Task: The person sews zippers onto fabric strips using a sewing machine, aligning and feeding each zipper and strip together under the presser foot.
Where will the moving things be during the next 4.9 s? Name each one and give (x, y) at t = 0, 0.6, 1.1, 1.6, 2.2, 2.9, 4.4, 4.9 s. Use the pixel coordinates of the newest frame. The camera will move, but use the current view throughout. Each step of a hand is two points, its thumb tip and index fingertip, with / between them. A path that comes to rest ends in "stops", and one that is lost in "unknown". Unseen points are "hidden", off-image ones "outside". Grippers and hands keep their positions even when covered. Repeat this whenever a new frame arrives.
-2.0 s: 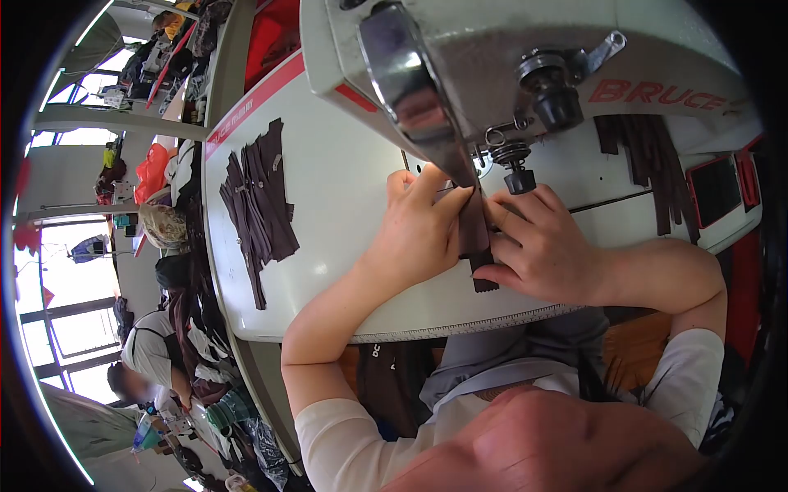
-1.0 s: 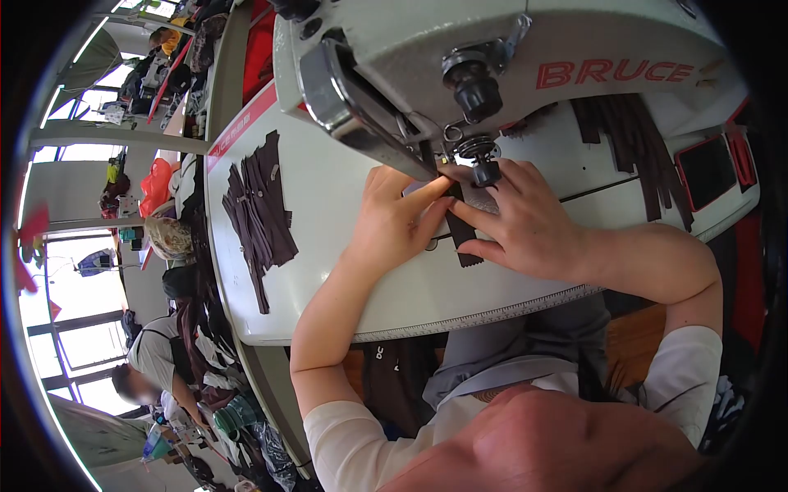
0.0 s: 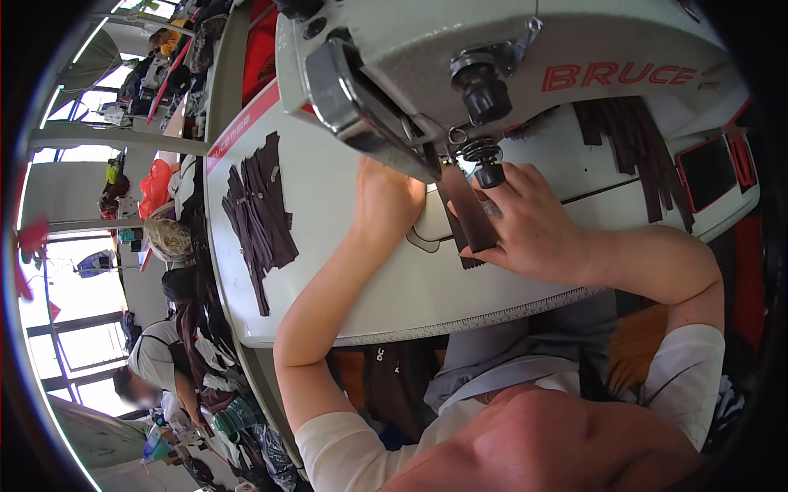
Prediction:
dark brown zipper: (463, 240) (465, 226) (472, 247) (473, 247) (472, 246) (476, 246) (454, 189) (456, 188)
brown fabric strip: (465, 204) (436, 184) (456, 191) (454, 191) (454, 189) (455, 192) (448, 179) (450, 177)
left hand: (419, 164)/(412, 165) (442, 194)/(434, 193) (451, 224)/(449, 218) (458, 234)/(453, 232) (455, 234)/(453, 230) (456, 256)/(467, 236) (438, 185)/(436, 173) (450, 180)/(435, 181)
right hand: (476, 254)/(487, 221) (486, 266)/(476, 230) (495, 297)/(483, 265) (495, 295)/(484, 265) (496, 296)/(483, 265) (496, 293)/(485, 261) (476, 236)/(471, 201) (477, 235)/(471, 204)

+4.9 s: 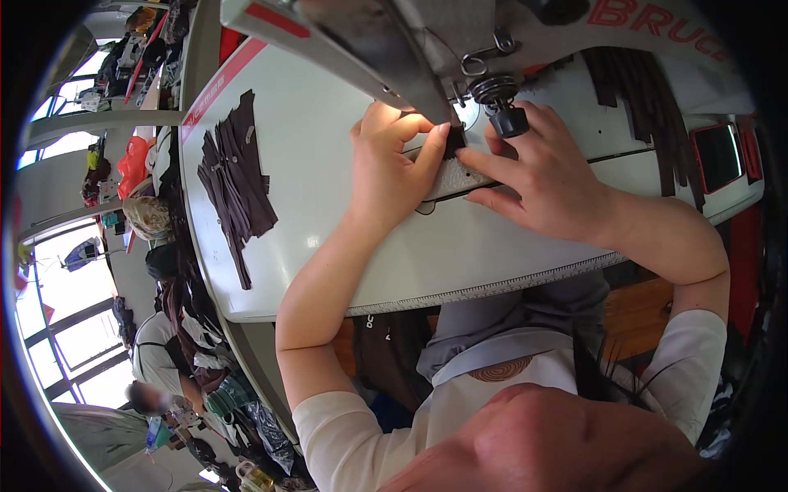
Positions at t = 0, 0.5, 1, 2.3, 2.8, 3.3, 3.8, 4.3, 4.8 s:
dark brown zipper: (454, 141) (458, 143) (462, 141) hidden hidden (365, 40) hidden hidden hidden
brown fabric strip: (447, 129) (450, 129) (446, 130) hidden hidden (380, 40) hidden hidden hidden
left hand: (447, 134)/(429, 134) (450, 136)/(439, 135) (439, 159)/(452, 137) (410, 166)/(443, 138) (403, 146)/(422, 119) (401, 127)/(382, 64) (403, 136)/(397, 65) (207, 179)/(203, 172) (219, 188)/(210, 193)
right hand: (478, 195)/(472, 160) (479, 196)/(474, 161) (483, 191)/(481, 161) (475, 163)/(478, 133) (480, 162)/(488, 137) (481, 159)/(462, 128) (511, 101)/(497, 74) (512, 40)/(500, 22) (533, 70)/(537, 51)

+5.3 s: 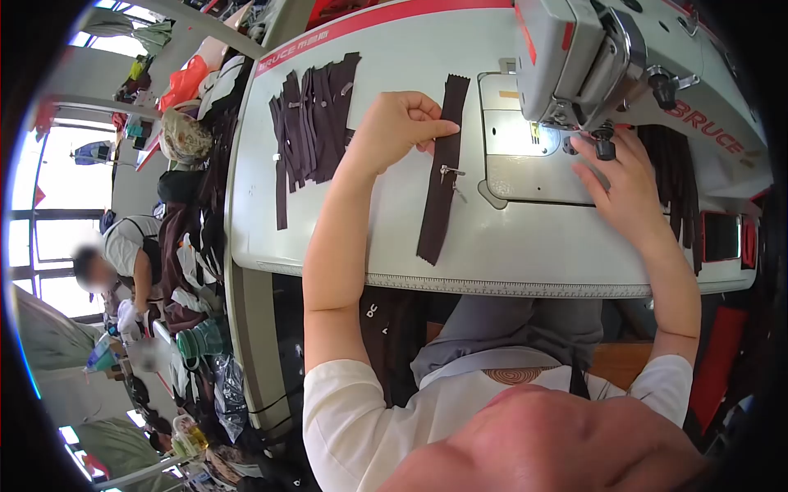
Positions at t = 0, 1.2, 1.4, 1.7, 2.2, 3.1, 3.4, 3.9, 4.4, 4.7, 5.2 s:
dark brown zipper with metal slider: (443, 170) (456, 181) (441, 191) (467, 187) (515, 220) (517, 219) (533, 216) (536, 218) (550, 241) (544, 168) (539, 148)
brown fabric strip: hidden hidden hidden hidden hidden hidden hidden hidden hidden (558, 293) (535, 237)
left hand: (454, 129)/(439, 125) (474, 148)/(459, 140) (465, 146)/(456, 146) (473, 152)/(477, 119) (515, 180)/(509, 138) (507, 190)/(514, 150) (518, 187)/(521, 154) (522, 181)/(523, 148) (537, 212)/(577, 203) (511, 195)/(540, 178) (516, 182)/(538, 166)
right hand: (580, 167)/(582, 145) (580, 181)/(582, 158) (581, 181)/(584, 156) (576, 186)/(577, 158) (544, 205)/(533, 177) (545, 208)/(539, 188) (555, 201)/(556, 190) (689, 192)/(691, 189) (581, 252)/(588, 247) (545, 224)/(556, 216) (537, 228)/(550, 188)

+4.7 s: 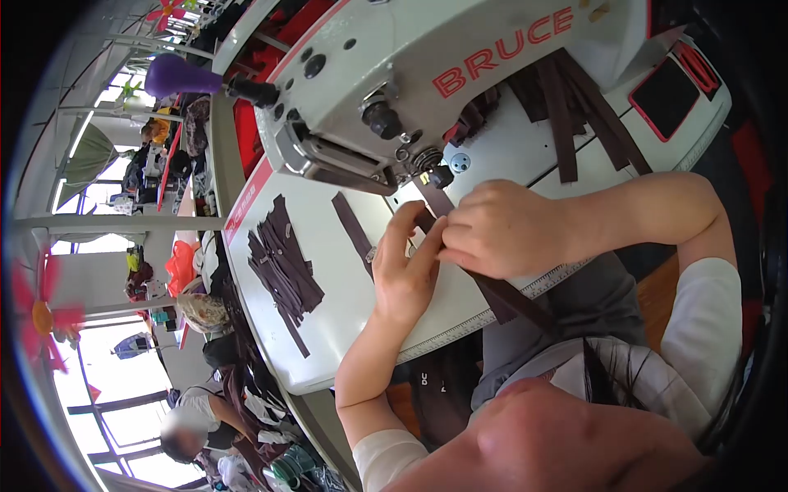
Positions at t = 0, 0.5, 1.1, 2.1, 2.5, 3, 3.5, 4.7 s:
dark brown zipper with metal slider: (441, 207) (429, 192) (459, 275) (488, 290) (490, 296) (485, 288) (487, 290) (470, 262)
brown fabric strip: (517, 301) (471, 267) (469, 266) (463, 262) (464, 261) (461, 253) (458, 255) (438, 218)
left hand: (432, 247)/(438, 221) (430, 233)/(433, 211) (433, 240)/(431, 201) (426, 238)/(432, 206) (432, 238)/(435, 206) (435, 228)/(433, 200) (433, 222)/(432, 195) (459, 236)/(446, 254)
right hand: (463, 257)/(469, 243) (473, 256)/(459, 217) (483, 277)/(472, 235) (490, 276)/(465, 234) (482, 275)/(468, 233) (480, 266)/(464, 225) (478, 261)/(459, 223) (504, 297)/(488, 268)

